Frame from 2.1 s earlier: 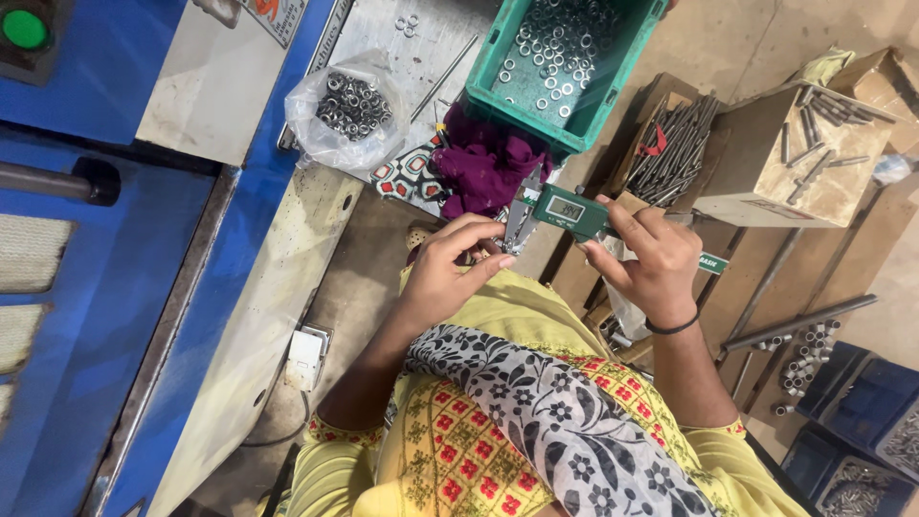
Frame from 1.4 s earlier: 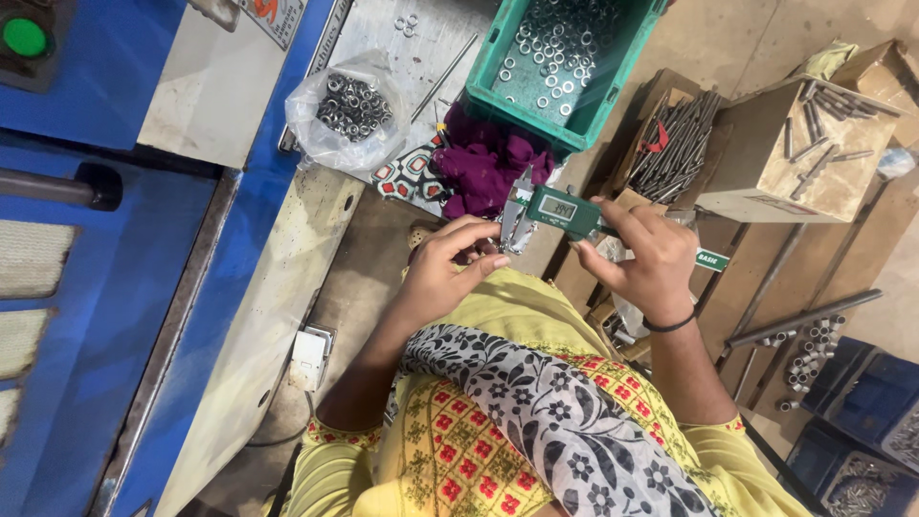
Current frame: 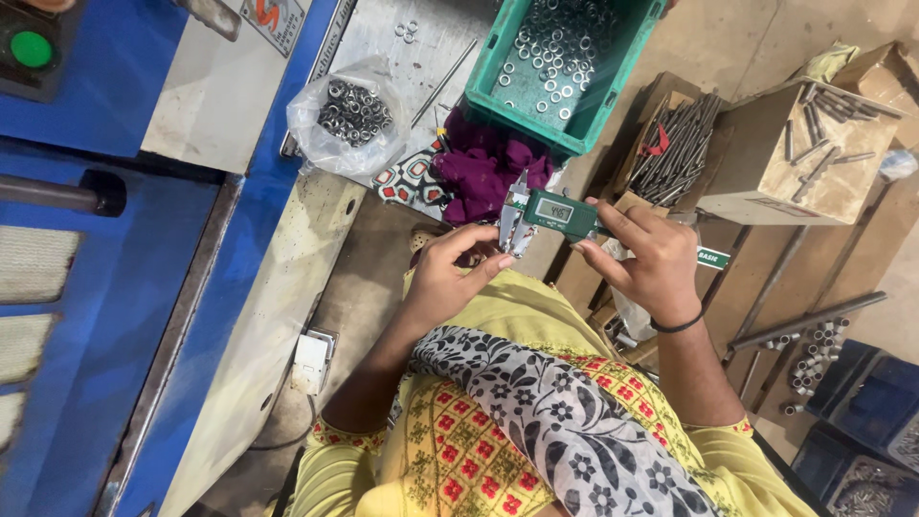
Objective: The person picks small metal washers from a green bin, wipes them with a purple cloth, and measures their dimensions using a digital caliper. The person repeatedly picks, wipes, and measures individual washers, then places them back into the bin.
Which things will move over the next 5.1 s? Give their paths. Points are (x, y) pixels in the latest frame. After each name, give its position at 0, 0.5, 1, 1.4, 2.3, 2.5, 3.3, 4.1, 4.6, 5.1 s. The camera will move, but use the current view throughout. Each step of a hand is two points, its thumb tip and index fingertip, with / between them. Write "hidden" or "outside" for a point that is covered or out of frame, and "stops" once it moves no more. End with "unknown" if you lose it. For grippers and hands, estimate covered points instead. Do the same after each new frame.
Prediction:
small metal washer: (505, 248) (500, 251) (480, 232) (502, 245) (503, 239) (503, 240) (489, 236) (499, 247) stops
left hand: (508, 260)/(502, 234) (495, 259)/(490, 221) (477, 237)/(479, 218) (504, 258)/(504, 232) (506, 247)/(497, 230) (505, 247)/(496, 231) (486, 241)/(492, 219) (503, 256)/(497, 237) (503, 253)/(500, 231) (503, 255)/(496, 241)

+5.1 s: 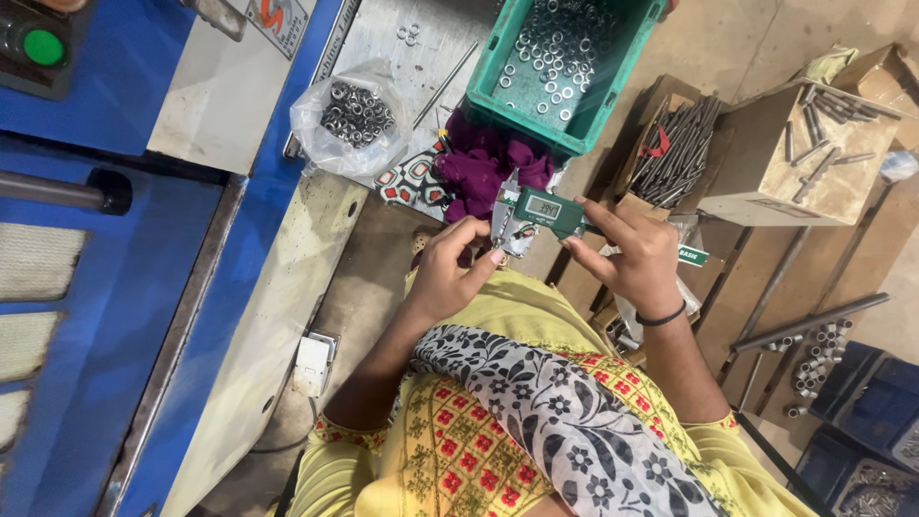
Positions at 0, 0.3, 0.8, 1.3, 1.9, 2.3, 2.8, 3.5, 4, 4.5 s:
green digital caliper: (564, 215) (559, 217) (555, 219) (635, 161) (652, 195) (650, 211) (650, 186) (648, 213) (667, 155) (638, 114)
small metal washer: (497, 243) (494, 244) (492, 243) (477, 204) outside hidden hidden hidden hidden hidden
small metal washer: hidden hidden hidden hidden hidden hidden hidden hidden outside (559, 68)
left hand: (499, 252)/(492, 239) (498, 250)/(493, 243) (500, 246)/(497, 252) (472, 192)/(483, 202) outside/(579, 9) (600, 23)/outside (586, 34)/(578, 16) (608, 22)/(594, 27) outside/(614, 4) (548, 59)/(543, 87)
right hand: (569, 240)/(581, 202) (566, 241)/(577, 204) (562, 245)/(572, 209) (629, 186)/(658, 159) (642, 207)/(673, 206) (637, 223)/(666, 230) (636, 196)/(664, 199) (633, 220)/(661, 229) (645, 168)/(665, 170) (612, 124)/(649, 127)

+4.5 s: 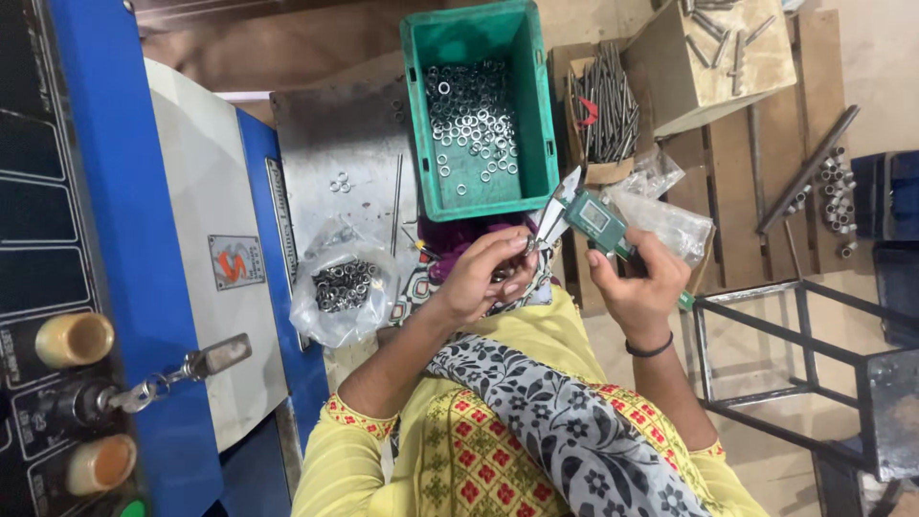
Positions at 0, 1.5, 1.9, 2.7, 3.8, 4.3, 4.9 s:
green digital caliper: (609, 231) (609, 239) (605, 236) (610, 233) (635, 220) (640, 237) (630, 238)
small metal washer: (531, 243) (502, 234) (529, 247) (537, 245) hidden hidden hidden
left hand: (518, 240)/(527, 263) (498, 228)/(507, 248) (527, 260)/(532, 226) (539, 258)/(533, 240) (491, 127)/(499, 115) (498, 152)/(491, 138) (542, 125)/(538, 125)
right hand: (592, 250)/(624, 237) (604, 262)/(632, 230) (598, 262)/(630, 234) (605, 257)/(630, 228) (629, 238)/(646, 230) (632, 254)/(650, 249) (622, 256)/(641, 246)

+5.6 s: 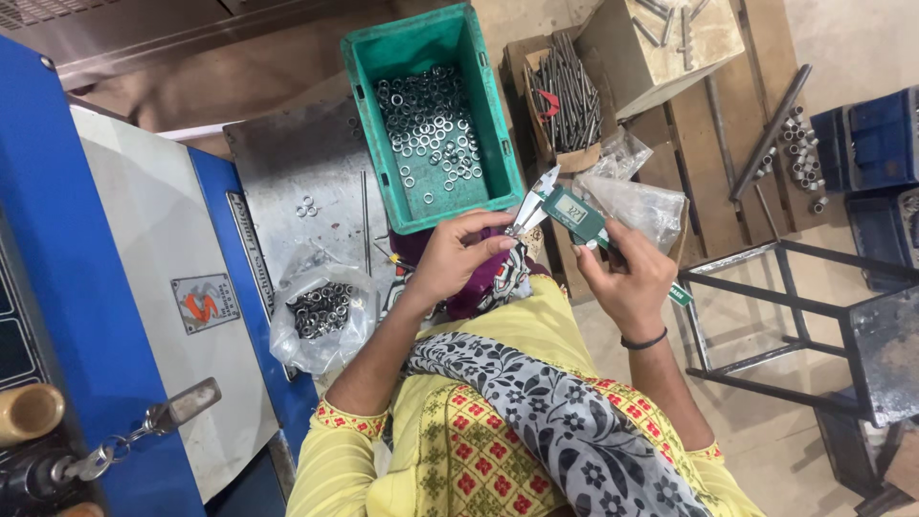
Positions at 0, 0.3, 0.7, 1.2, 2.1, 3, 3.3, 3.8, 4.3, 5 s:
small metal washer: (513, 231) (520, 241) (519, 240) (515, 241) (481, 224) (508, 244) stops
left hand: (511, 244)/(515, 219) (518, 255)/(518, 228) (515, 253)/(513, 229) (515, 255)/(512, 228) (481, 231)/(475, 224) (506, 262)/(508, 234) (514, 260)/(512, 234) (515, 258)/(509, 237) (516, 259)/(507, 233) (503, 267)/(503, 222)

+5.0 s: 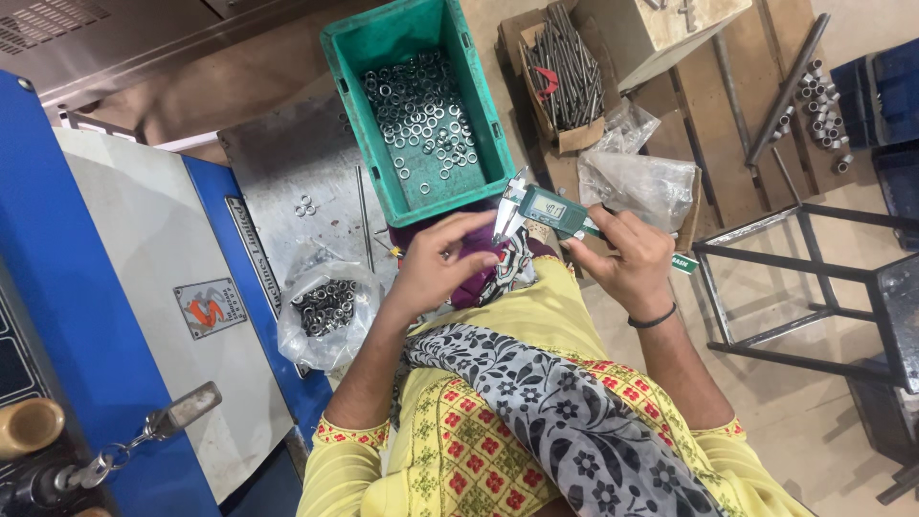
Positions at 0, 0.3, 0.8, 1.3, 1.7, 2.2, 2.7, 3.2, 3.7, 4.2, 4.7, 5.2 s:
small metal washer: (498, 240) (499, 241) (504, 238) (501, 237) (501, 238) (459, 243) (479, 243) (483, 237) (484, 237) (496, 228) (504, 231) (504, 232)
left hand: (492, 260)/(489, 215) (495, 255)/(498, 224) (500, 253)/(498, 227) (502, 249)/(498, 223) (501, 252)/(495, 219) (404, 191)/(480, 179) (429, 205)/(489, 168) (449, 227)/(483, 170) (442, 226)/(484, 169) (479, 220)/(498, 200) (499, 245)/(502, 215) (497, 242)/(501, 220)

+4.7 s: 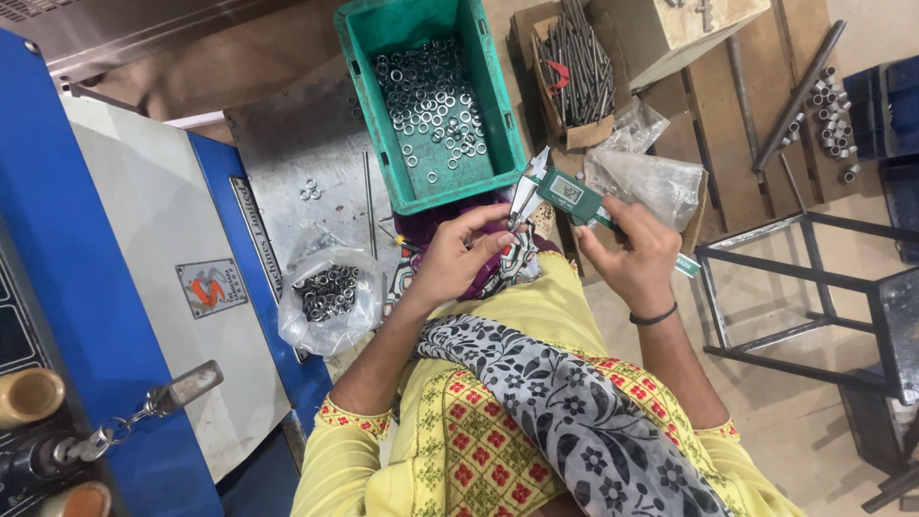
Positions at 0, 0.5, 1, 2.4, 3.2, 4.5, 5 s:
small metal washer: (514, 224) (514, 225) (510, 223) (509, 230) (508, 231) (445, 84) hidden
left hand: (508, 237)/(513, 207) (507, 235)/(511, 212) (507, 234)/(502, 211) (509, 242)/(505, 212) (510, 246)/(507, 227) (445, 86)/(433, 99) (426, 103)/(427, 104)
right hand: (582, 230)/(604, 201) (574, 230)/(602, 205) (579, 233)/(599, 200) (579, 235)/(605, 213) (574, 239)/(596, 216) (595, 212)/(615, 200) (590, 214)/(609, 204)

